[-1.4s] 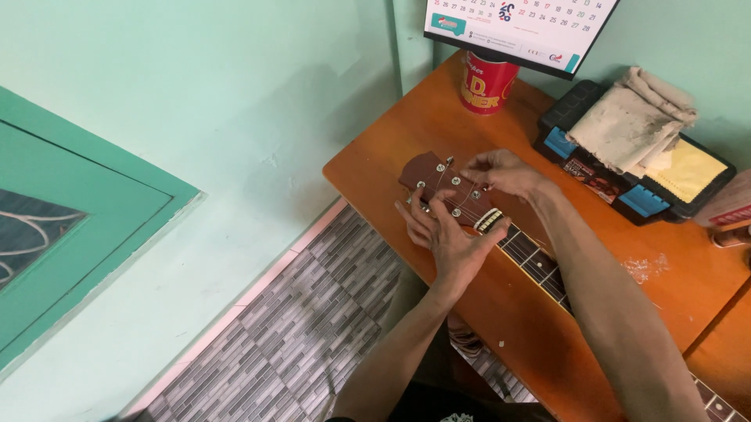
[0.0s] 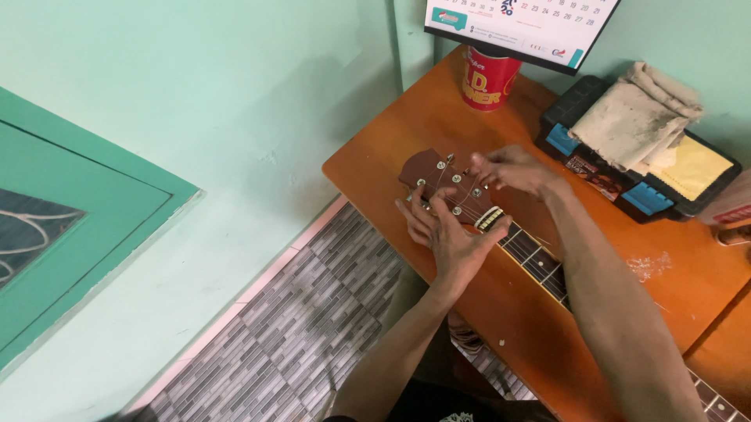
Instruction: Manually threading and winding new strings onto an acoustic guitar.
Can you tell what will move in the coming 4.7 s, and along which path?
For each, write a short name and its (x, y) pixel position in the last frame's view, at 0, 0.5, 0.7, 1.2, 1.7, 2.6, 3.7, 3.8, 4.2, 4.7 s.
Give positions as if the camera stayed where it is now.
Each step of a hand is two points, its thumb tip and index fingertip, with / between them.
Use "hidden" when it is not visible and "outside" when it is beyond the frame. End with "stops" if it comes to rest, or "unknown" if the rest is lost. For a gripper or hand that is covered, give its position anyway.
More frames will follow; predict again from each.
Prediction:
thin steel guitar string: hidden hidden hidden (542, 227) (543, 231) (541, 239) (542, 244) (540, 248) (540, 250) hidden
left hand: (520, 218)/(451, 185) (523, 222)/(454, 188) (518, 222)/(453, 192) (521, 220)/(455, 188) (520, 217)/(453, 186) (519, 222)/(456, 193) (505, 222)/(459, 197) stops
right hand: (469, 159)/(475, 175) (468, 177)/(465, 171) (467, 174)/(465, 172) (462, 174)/(464, 171) (472, 163)/(468, 165) (523, 228)/(523, 229) (549, 248)/(547, 256) (549, 254)/(543, 258) (545, 200)/(543, 199) (456, 163)/(473, 177)

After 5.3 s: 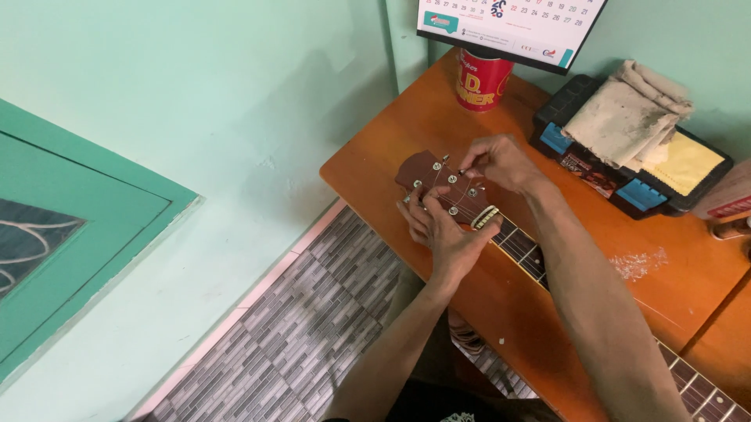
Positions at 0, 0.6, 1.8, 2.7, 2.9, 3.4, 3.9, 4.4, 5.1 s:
right hand: (463, 179)/(459, 171) (458, 173)/(462, 173) (460, 170)/(460, 170) (465, 179)/(461, 171) (469, 173)/(460, 166) (457, 177)/(457, 172) (452, 157)/(467, 179) (459, 174)/(459, 168) (466, 177)/(461, 173)

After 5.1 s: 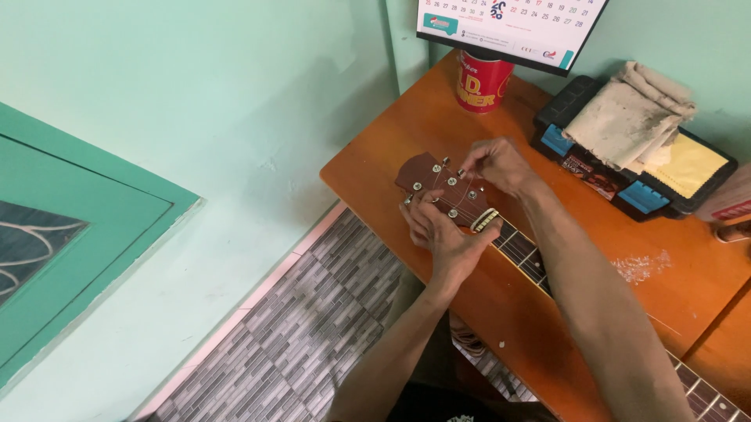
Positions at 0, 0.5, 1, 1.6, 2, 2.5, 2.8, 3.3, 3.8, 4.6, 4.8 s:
right hand: (466, 179)/(462, 175) (455, 169)/(469, 181) (462, 182)/(461, 176) (456, 165)/(468, 180) (462, 179)/(457, 176) (460, 180)/(458, 173) (463, 179)/(458, 174) (456, 179)/(454, 169) (453, 168)/(465, 181) stops

